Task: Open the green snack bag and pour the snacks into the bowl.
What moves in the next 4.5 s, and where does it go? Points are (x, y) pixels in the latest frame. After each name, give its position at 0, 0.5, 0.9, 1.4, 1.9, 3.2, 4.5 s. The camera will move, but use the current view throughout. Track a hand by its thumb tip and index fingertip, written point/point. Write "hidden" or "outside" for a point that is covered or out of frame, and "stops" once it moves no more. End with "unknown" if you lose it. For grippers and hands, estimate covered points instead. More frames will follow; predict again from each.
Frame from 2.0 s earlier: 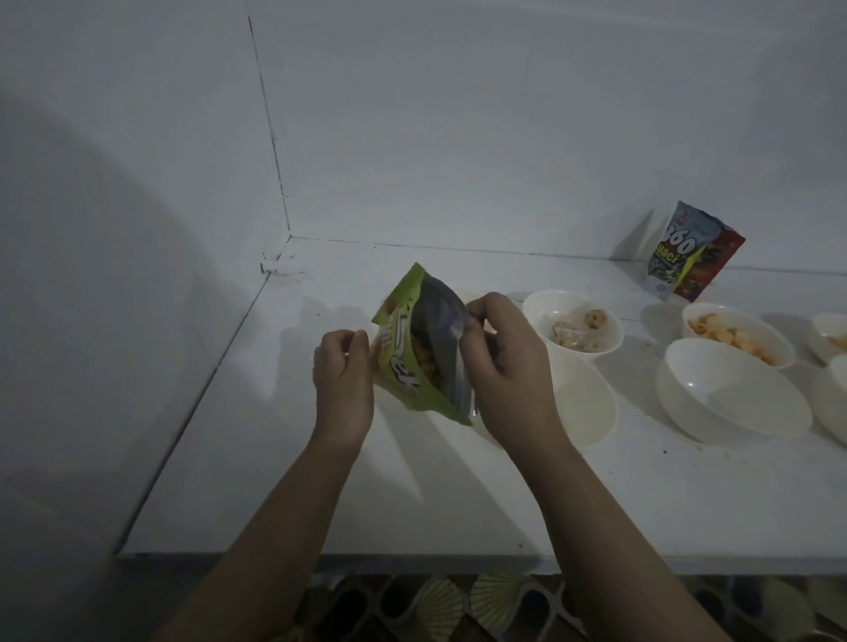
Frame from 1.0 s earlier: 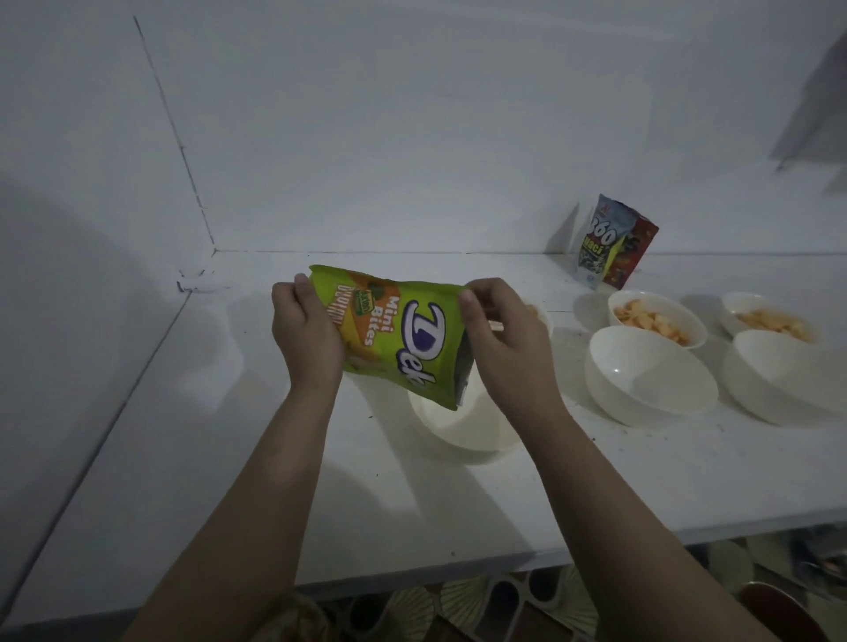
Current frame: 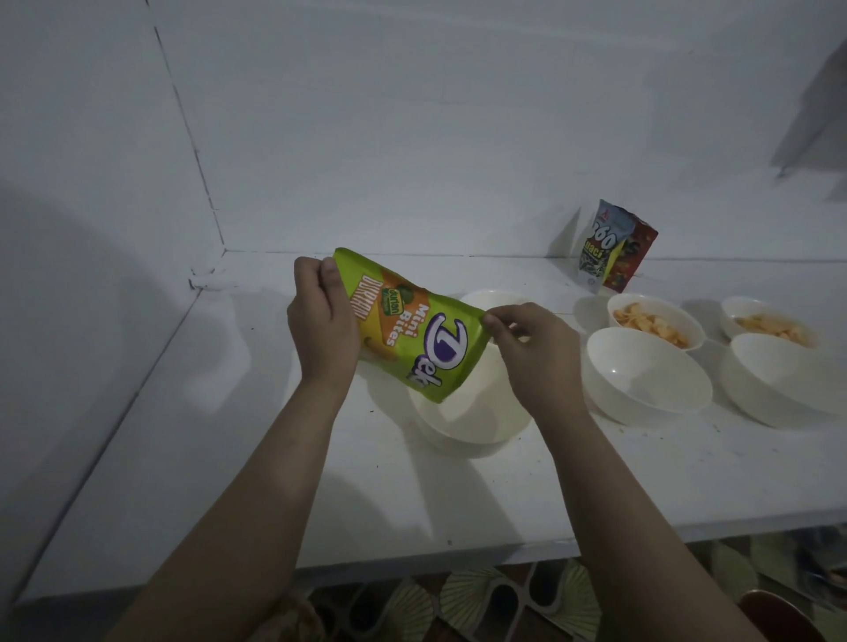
green Deka snack bag: (405, 327) (406, 324) (409, 325) (414, 323) (424, 329) (487, 344) (727, 291)
left hand: (323, 261)/(331, 284) (328, 255)/(334, 279) (330, 255)/(334, 278) (341, 254)/(342, 277) (360, 258)/(358, 280) (482, 306)/(472, 293) (671, 345)/(660, 329)
right hand: (491, 315)/(485, 316) (493, 319)/(486, 318) (492, 321)/(486, 321) (496, 326)/(489, 328) (494, 328)/(483, 323) (528, 315)/(527, 317) (775, 368)/(771, 359)

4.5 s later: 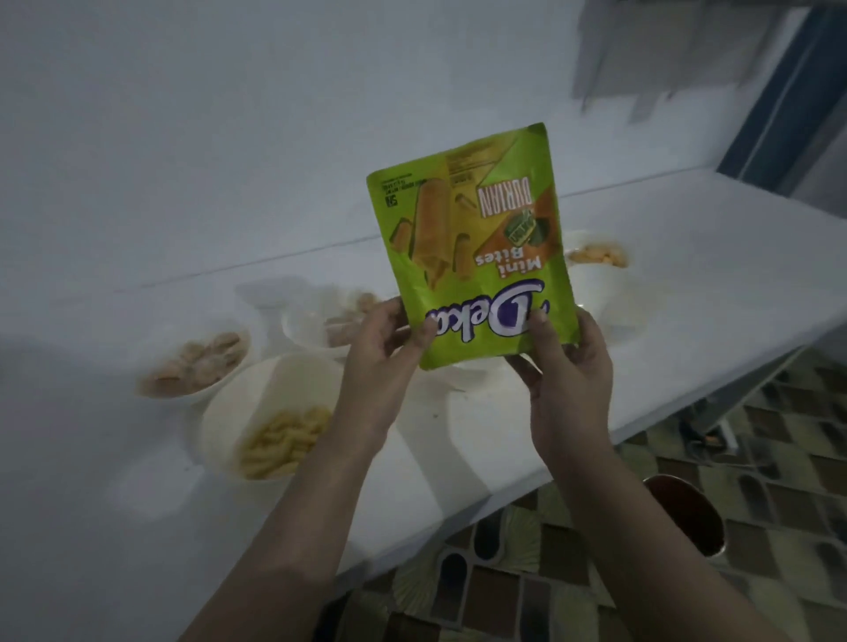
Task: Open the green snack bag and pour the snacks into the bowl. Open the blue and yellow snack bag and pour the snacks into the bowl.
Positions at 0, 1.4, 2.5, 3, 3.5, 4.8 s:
green Deka snack bag: (476, 248) (689, 513) hidden hidden hidden hidden
blue and yellow 360 snack bag: (434, 211) (434, 211) (434, 211) (434, 211) (428, 203) (684, 202)
left hand: (437, 319)/(429, 302) (676, 490)/(670, 487) (654, 196)/(662, 188) (417, 189)/(418, 189) (408, 202)/(422, 209) (691, 171)/(681, 175)
right hand: (535, 314)/(535, 304) (711, 528)/(711, 541) (724, 201)/(712, 200) (485, 184)/(477, 187) (428, 198)/(432, 188) (724, 165)/(706, 187)

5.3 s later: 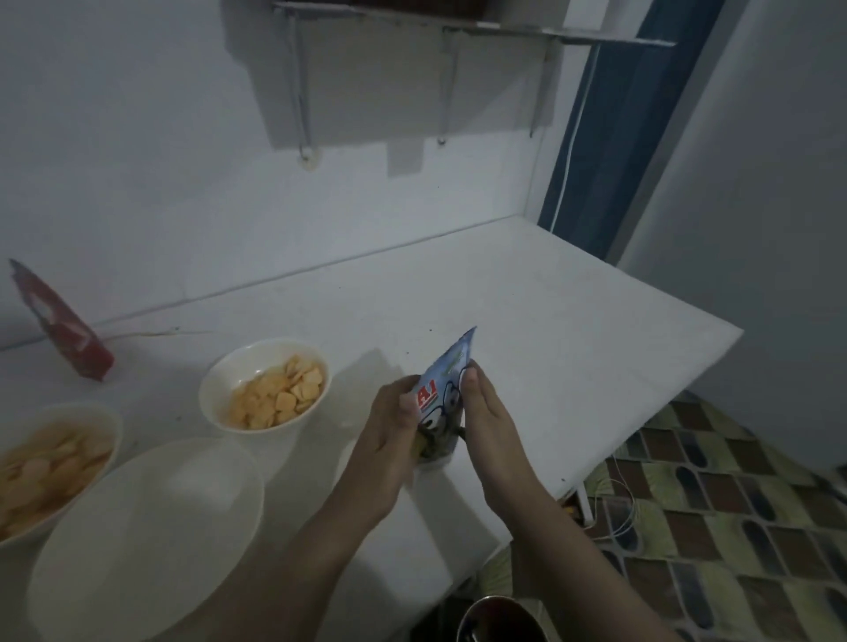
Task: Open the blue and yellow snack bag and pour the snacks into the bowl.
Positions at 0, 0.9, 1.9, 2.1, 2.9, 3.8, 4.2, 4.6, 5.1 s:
blue and yellow 360 snack bag: (441, 401) (438, 413) (446, 409) (444, 409) (443, 400) (406, 375) (288, 341) outside outside
left hand: (410, 385)/(431, 377) (436, 368)/(426, 398) (443, 365)/(440, 386) (440, 366)/(435, 387) (424, 350)/(430, 373) (356, 378)/(375, 377) (215, 330)/(250, 338) outside outside
right hand: (463, 368)/(444, 359) (448, 375)/(434, 338) (453, 362)/(469, 387) (452, 362)/(462, 387) (458, 354)/(479, 376) (464, 342)/(480, 373) (336, 298)/(360, 340) outside outside

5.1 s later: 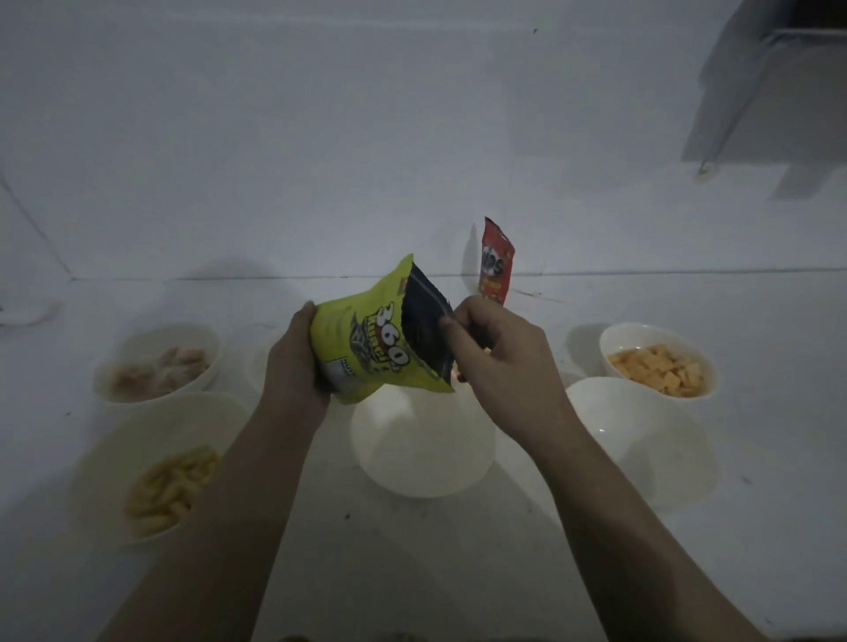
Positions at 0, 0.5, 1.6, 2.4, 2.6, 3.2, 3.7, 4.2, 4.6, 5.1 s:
blue and yellow 360 snack bag: (383, 335) (343, 357) (345, 376) (357, 371) (357, 378) (359, 374) (361, 372) (363, 378) (365, 375) (366, 367)
left hand: (316, 305)/(338, 312) (262, 310)/(273, 340) (278, 306)/(272, 349) (293, 300)/(279, 344) (296, 302)/(282, 344) (301, 298)/(285, 339) (300, 295)/(286, 337) (306, 295)/(290, 337) (312, 293)/(294, 335) (310, 287)/(290, 330)
right hand: (448, 318)/(455, 344) (401, 339)/(420, 328) (423, 366)/(417, 367) (433, 371)/(428, 381) (435, 376)/(430, 384) (439, 378)/(437, 388) stops

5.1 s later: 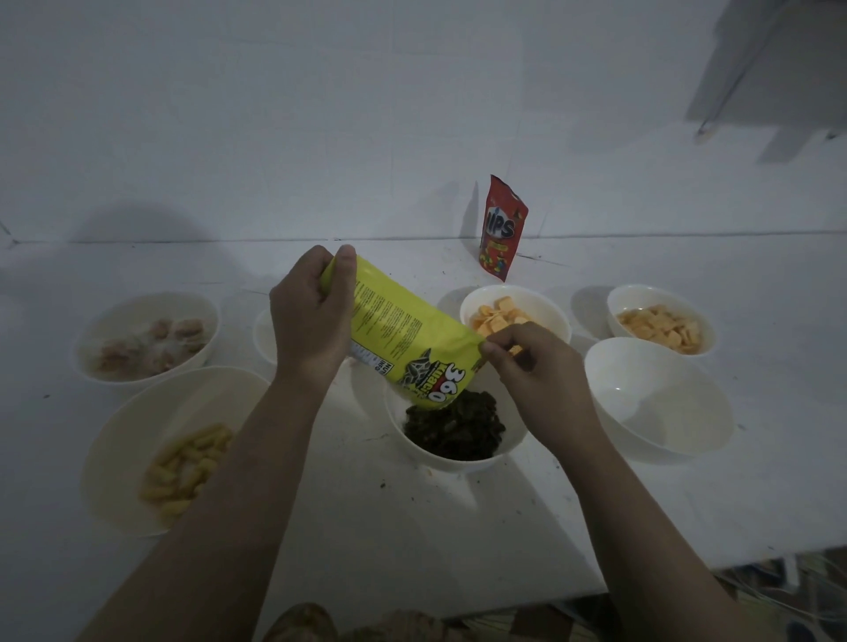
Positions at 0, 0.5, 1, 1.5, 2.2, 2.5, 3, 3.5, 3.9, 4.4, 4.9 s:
blue and yellow 360 snack bag: (408, 334) (414, 330) (405, 335) (416, 351) (444, 343) (450, 334) (458, 321) (473, 330) (480, 310) (445, 319) (439, 293)
left hand: (344, 248)/(327, 296) (351, 248)/(332, 294) (347, 245)/(331, 292) (390, 258)/(367, 302) (434, 284)/(385, 253) (440, 278)/(424, 270) (437, 255)/(431, 259) (458, 333)/(458, 303) (444, 355)/(451, 325) (407, 262)/(419, 260) (391, 284)/(386, 269)
right hand: (484, 347)/(485, 356) (490, 342)/(488, 351) (485, 345)/(485, 356) (433, 293)/(418, 300) (498, 284)/(480, 297) (529, 293)/(505, 280) (519, 298)/(489, 279) (514, 285)/(509, 291) (524, 270)/(522, 279) (446, 361)/(445, 336) (481, 350)/(488, 342)

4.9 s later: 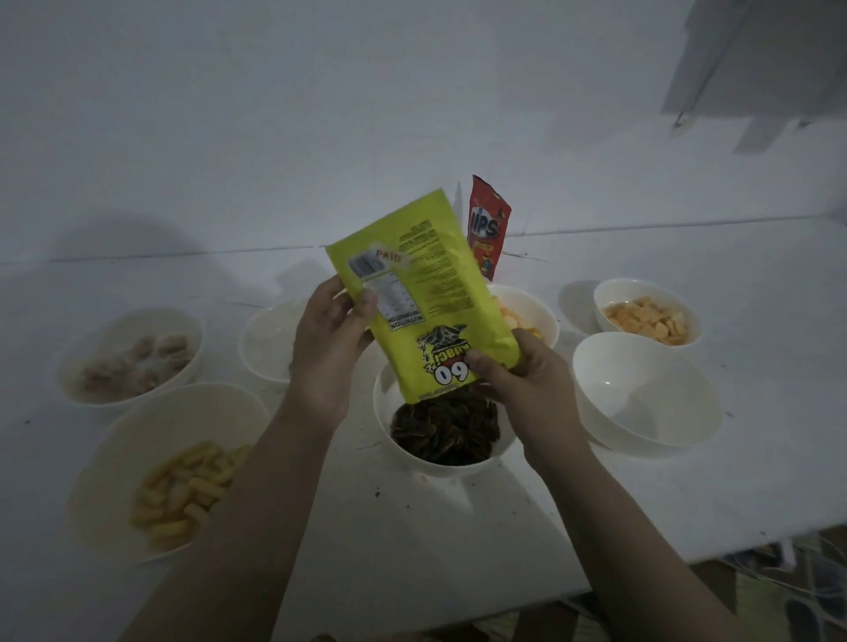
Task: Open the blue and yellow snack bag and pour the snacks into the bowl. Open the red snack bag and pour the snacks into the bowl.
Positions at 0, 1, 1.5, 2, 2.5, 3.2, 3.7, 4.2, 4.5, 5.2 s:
blue and yellow 360 snack bag: (423, 298) outside outside outside outside hidden hidden hidden hidden hidden
red Nips snack bag: (487, 226) (487, 226) (487, 226) (487, 226) (487, 226) (487, 226) (487, 226) (496, 218) (524, 219) outside
left hand: (374, 292)/(368, 276) outside (755, 600)/(765, 608) (705, 607)/(711, 613) outside (613, 205)/(632, 208) (467, 193)/(474, 198) (482, 188)/(483, 217) (505, 183)/(497, 207) (841, 265)/(816, 279)
right hand: (468, 353)/(475, 345) outside outside outside outside (713, 215)/(697, 215) (529, 177)/(518, 181) (509, 192)/(496, 200) (554, 170)/(530, 195) outside

